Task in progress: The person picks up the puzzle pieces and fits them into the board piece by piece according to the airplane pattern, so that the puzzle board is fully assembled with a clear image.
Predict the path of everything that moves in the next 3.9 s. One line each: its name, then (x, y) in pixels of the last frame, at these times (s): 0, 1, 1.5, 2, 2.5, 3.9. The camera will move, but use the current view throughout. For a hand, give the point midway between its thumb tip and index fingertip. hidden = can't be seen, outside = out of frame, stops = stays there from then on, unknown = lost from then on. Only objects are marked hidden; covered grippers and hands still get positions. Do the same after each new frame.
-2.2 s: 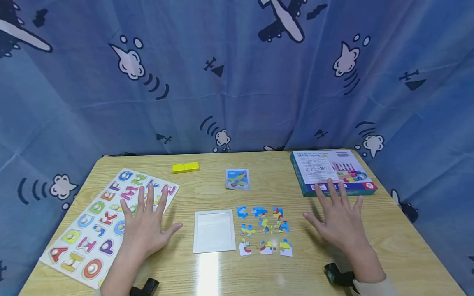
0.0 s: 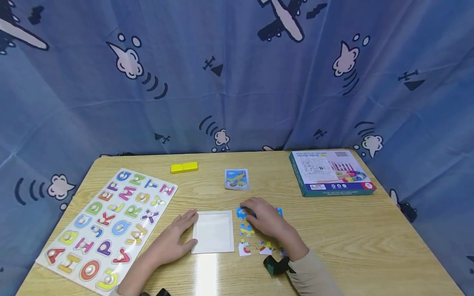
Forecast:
blue sky corner puzzle piece with cloud: (241, 212) (236, 214) (220, 219) (205, 220) stops
right hand: (251, 210) (245, 212) (229, 215) (214, 215) (211, 217) (217, 215)

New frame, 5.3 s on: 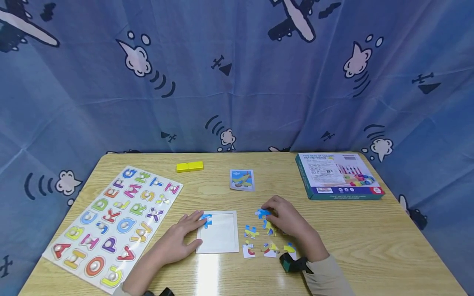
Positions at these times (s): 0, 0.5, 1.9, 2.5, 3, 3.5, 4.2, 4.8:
blue sky edge puzzle piece: (263, 213) (259, 211) (220, 217) stops
right hand: (271, 211) (268, 210) (229, 216) (225, 217) (225, 217) (225, 217) (225, 217) (239, 209)

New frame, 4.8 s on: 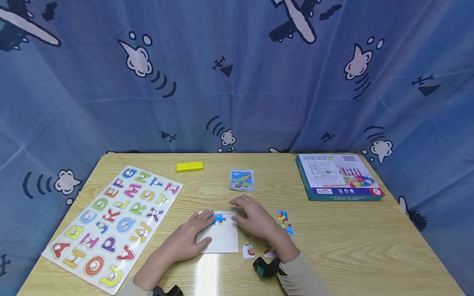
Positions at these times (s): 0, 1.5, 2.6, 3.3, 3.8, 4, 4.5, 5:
corner puzzle piece with red and yellow tail: (283, 215) (282, 215) (277, 210) (245, 216) (231, 220) stops
right hand: (239, 209) (289, 213) (283, 208) (252, 214) (236, 217) stops

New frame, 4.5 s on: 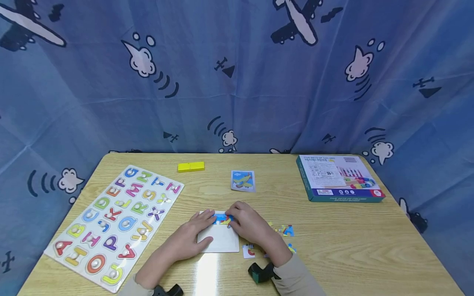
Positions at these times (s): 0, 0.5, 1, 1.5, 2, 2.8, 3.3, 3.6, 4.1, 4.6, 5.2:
blue and yellow edge puzzle piece: (250, 232) (250, 232) (250, 232) (250, 232) (252, 231) (245, 228) (222, 229) (213, 228) (209, 227) stops
right hand: (235, 218) (235, 219) (236, 218) (252, 223) (260, 232) (253, 227) (232, 226) (223, 227) (218, 226) stops

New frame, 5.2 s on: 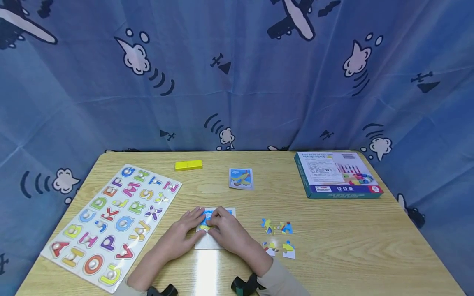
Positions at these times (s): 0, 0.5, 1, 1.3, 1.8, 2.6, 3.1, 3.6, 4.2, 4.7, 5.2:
yellow airplane body puzzle piece: (267, 225) (267, 225) (267, 225) (267, 225) (267, 225) (269, 225) (262, 222) (242, 223) (218, 224) stops
right hand: (216, 225) (216, 225) (223, 226) (243, 224) (271, 222) (277, 226) (269, 221) (249, 222) (226, 224) (223, 226) (223, 227)

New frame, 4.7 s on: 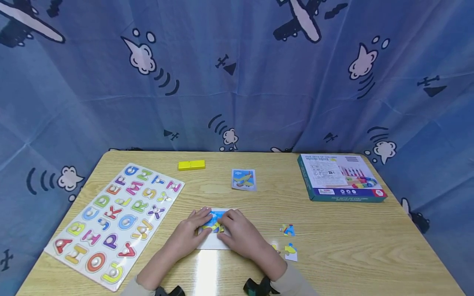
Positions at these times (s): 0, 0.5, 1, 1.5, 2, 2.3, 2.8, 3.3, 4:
right hand: (226, 227) (226, 228) (226, 227) (226, 228) (236, 221) (254, 219) (285, 222) (295, 228) (294, 228)

